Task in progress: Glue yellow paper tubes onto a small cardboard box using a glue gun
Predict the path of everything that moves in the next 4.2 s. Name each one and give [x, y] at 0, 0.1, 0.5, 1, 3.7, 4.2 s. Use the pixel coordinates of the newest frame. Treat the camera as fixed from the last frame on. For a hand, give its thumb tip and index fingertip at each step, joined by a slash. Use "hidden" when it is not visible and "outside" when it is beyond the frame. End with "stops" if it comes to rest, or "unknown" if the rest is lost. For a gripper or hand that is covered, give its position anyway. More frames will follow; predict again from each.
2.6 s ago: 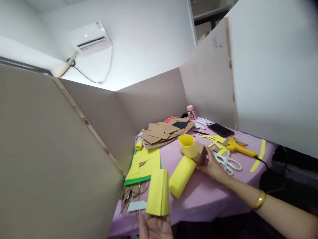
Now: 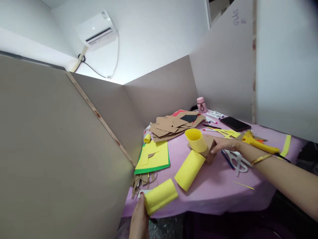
yellow paper tube: [161, 196] [163, 191] [170, 173] [175, 169] hidden [172, 183]
yellow glue gun: [254, 141] [254, 141] [254, 141] [254, 141] [247, 136] [250, 141]
left hand: [143, 193]/[148, 189] [146, 188]/[150, 186] [169, 167]/[170, 181] [179, 161]/[175, 176] unknown
right hand: [212, 153]/[198, 134] [212, 153]/[201, 133] [217, 154]/[210, 131] [218, 155]/[212, 132] [252, 139]/[249, 136] [253, 144]/[255, 140]

